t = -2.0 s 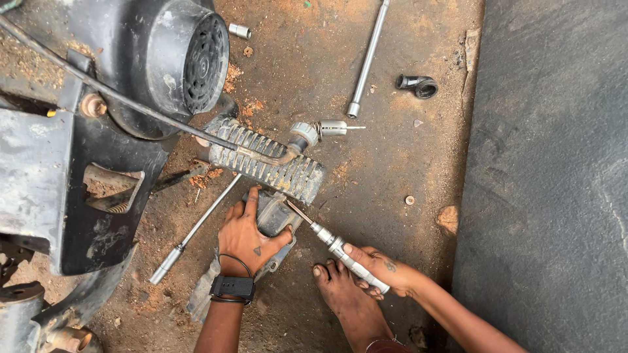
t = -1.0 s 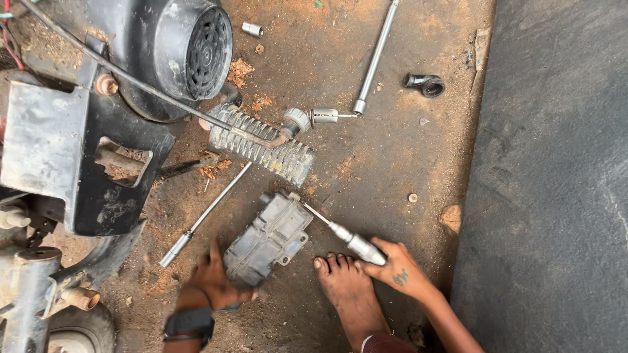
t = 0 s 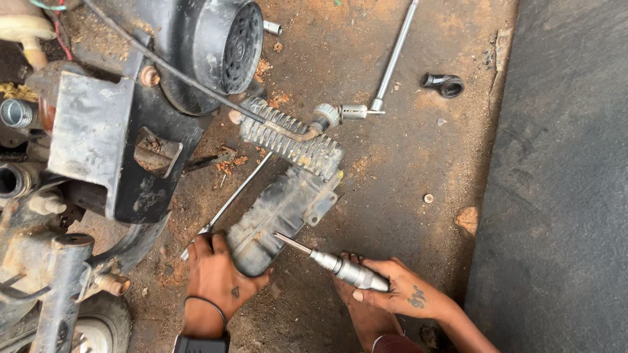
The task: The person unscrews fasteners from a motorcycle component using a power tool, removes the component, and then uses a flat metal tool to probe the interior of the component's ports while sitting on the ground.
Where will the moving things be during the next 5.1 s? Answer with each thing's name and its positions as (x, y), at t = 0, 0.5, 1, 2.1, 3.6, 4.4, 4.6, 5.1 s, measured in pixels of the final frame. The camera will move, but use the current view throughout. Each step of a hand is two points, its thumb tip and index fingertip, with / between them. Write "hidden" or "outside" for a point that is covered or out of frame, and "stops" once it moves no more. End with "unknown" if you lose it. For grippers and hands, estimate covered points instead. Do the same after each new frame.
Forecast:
dusty black plastic air filter box: (283, 214) (316, 171) (323, 173) (323, 173) (320, 168) (312, 182) (293, 216) (279, 222)
silver impact driver handle: (351, 272) (366, 255) (360, 244) (372, 249) (359, 236) (403, 261) (416, 260) (415, 281)
steel screwdriver bit: (293, 243) (323, 216) (316, 209) (317, 208) (312, 203) (373, 218) (386, 210) (364, 224)
left hand: (267, 273)/(219, 232) (313, 226)/(267, 202) (316, 233)/(274, 190) (316, 236)/(272, 192) (308, 234)/(269, 188) (316, 221)/(260, 190) (321, 236)/(248, 197) (315, 242)/(227, 193)
right hand: (358, 296)/(360, 278) (363, 277)/(368, 268) (358, 262)/(363, 261) (374, 240)/(370, 262) (372, 257)/(375, 231) (393, 278)/(399, 265) (403, 274)/(414, 264) (408, 309)/(406, 276)

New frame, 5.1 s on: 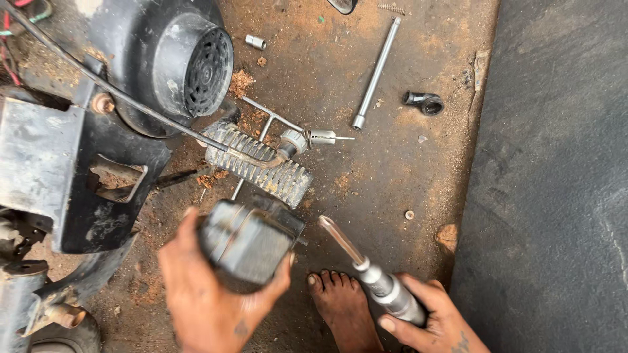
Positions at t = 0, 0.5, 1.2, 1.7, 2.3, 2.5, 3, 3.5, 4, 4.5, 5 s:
dusty black plastic air filter box: (251, 239) (262, 228) (263, 233) (263, 233) (263, 234) (262, 232) (264, 232) (233, 276) (243, 264) (241, 266) (239, 260)
silver impact driver handle: (391, 294) (357, 298) (358, 294) (371, 301) (375, 310) (373, 294) (364, 291) (378, 298) (335, 284) (340, 288) (335, 292)
steel screwdriver bit: (341, 238) (291, 243) (291, 235) (289, 238) (299, 238) (304, 234) (302, 231) (334, 243) (287, 251) (284, 247) (283, 242)
left hand: (288, 259)/(196, 211) (292, 253)/(228, 198) (292, 254)/(238, 196) (293, 259)/(242, 197) (295, 261)/(246, 200) (295, 261)/(247, 198) (301, 257)/(215, 201) (280, 272)/(226, 213) (273, 282)/(228, 226) (271, 285)/(240, 222) (270, 282)/(240, 217)
right hand: (384, 323)/(382, 289) (371, 323)/(367, 295) (365, 310)/(360, 285) (380, 314)/(360, 310) (394, 309)/(365, 324) (378, 334)/(365, 308) (370, 324)/(364, 287) (371, 322)/(383, 288) (333, 296)/(341, 277) (333, 283)/(332, 278) (338, 270)/(325, 302)

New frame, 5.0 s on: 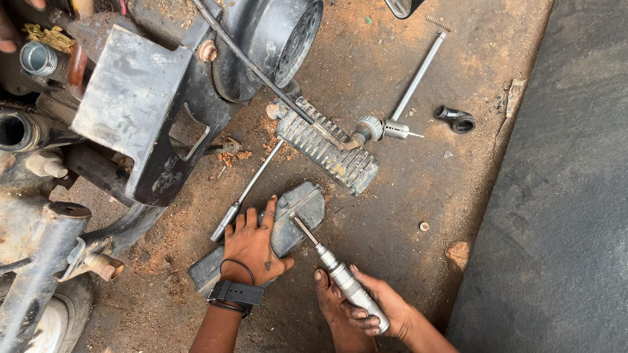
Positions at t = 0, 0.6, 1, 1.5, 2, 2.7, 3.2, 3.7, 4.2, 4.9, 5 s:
dusty black plastic air filter box: (262, 238) (256, 236) (258, 237) (268, 246) (273, 244) (295, 205) (297, 207) (291, 203) (292, 203) (298, 206) (298, 206)
silver impact driver handle: (351, 287) (346, 282) (345, 263) (350, 274) (358, 279) (348, 284) (334, 280) (330, 270) (338, 286) stops
steel screwdriver bit: (305, 229) (298, 226) (303, 226) (307, 243) (320, 249) (309, 245) (293, 244) (287, 236) stops
left hand: (289, 266)/(269, 196) (285, 264)/(270, 197) (282, 265)/(272, 199) (279, 289)/(239, 211) (261, 305)/(220, 242) (281, 266)/(242, 218) (278, 267)/(246, 214) (283, 262)/(242, 212) (279, 262)/(240, 210) (277, 267)/(255, 200) (277, 265)/(253, 201)
right hand: (356, 266)/(340, 295) (336, 282)/(339, 288) (361, 286)/(357, 251) (358, 295)/(360, 270) (367, 297)/(372, 266) (353, 303)/(358, 278) (330, 295)/(330, 286) (324, 284)/(318, 277) (323, 286)/(321, 284) (321, 282)/(317, 289) (317, 284)/(323, 292)

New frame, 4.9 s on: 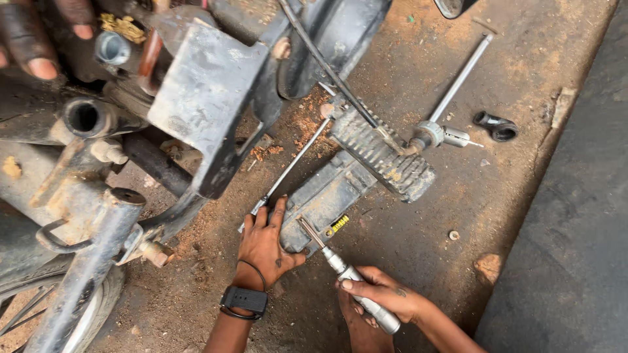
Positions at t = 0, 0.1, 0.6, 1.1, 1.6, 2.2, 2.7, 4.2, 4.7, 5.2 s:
dusty black plastic air filter box: (324, 203) (324, 203) (318, 202) (304, 199) (301, 193) (281, 246) (307, 244) (320, 231) (322, 232) (322, 226)
silver impact driver handle: (359, 289) (362, 288) (363, 259) (363, 252) (366, 257) (394, 266) (386, 269) (398, 264) stops
steel screwdriver bit: (312, 232) (312, 232) (315, 226) (309, 218) (331, 229) (400, 206) (395, 214) (346, 250) (349, 250) (347, 243)
left hand: (301, 264)/(280, 195) (301, 262)/(279, 196) (306, 260)/(278, 196) (302, 248)/(241, 194) (296, 237)/(246, 203) (304, 270)/(232, 225) (337, 262)/(270, 214) (359, 267)/(299, 195) (360, 269)/(305, 193) (319, 252)/(313, 209)
right hand: (346, 283)/(341, 289) (342, 284)/(347, 292) (359, 275)/(370, 255) (360, 265)/(365, 236) (362, 274)/(364, 242) (385, 227)/(383, 235) (391, 227)/(383, 231) (367, 280)/(369, 267) (374, 272)/(379, 260) (377, 264)/(387, 260)

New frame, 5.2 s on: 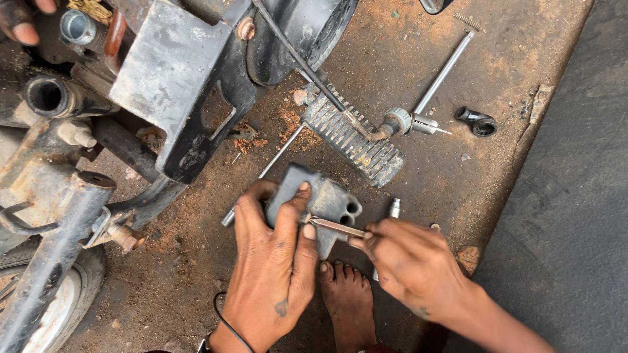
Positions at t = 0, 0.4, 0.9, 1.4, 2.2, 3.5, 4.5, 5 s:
dusty black plastic air filter box: (314, 208) (305, 208) (307, 205) (314, 202) (316, 202) (316, 209) (337, 201) (338, 198)
steel screwdriver bit: (339, 227) (337, 227) (345, 217) (349, 219) (349, 218) (349, 232) (365, 220) (369, 217)
left hand: (311, 234)/(306, 191) (305, 235)/(314, 207) (311, 228)/(315, 204) (318, 223)/(321, 201) (322, 223)/(323, 203) (322, 239)/(323, 204) (329, 234)/(341, 198) (329, 236)/(340, 197)
right hand: (367, 248)/(377, 243) (361, 250)/(374, 253) (376, 224)/(375, 242) (374, 232)/(372, 234) (380, 216)/(371, 235) (382, 245)/(380, 248) (398, 244)/(402, 236) (399, 243)/(396, 230)

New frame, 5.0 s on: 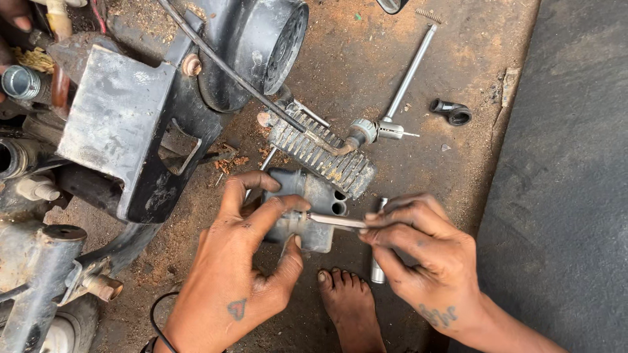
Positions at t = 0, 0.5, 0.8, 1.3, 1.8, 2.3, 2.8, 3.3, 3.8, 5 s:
steel screwdriver bit: (339, 222) (337, 226) (337, 227) (335, 223) (338, 222) (337, 225) (339, 232) (343, 233) (341, 237) (347, 228)
right hand: (372, 244)/(366, 232) (364, 245)/(357, 212) (366, 239)/(359, 210) (368, 238)/(362, 220) (367, 236)/(356, 217) (369, 237)/(367, 219) (367, 244)/(363, 222) (363, 254)/(365, 241) (365, 246)/(358, 236) (362, 243)/(364, 230)

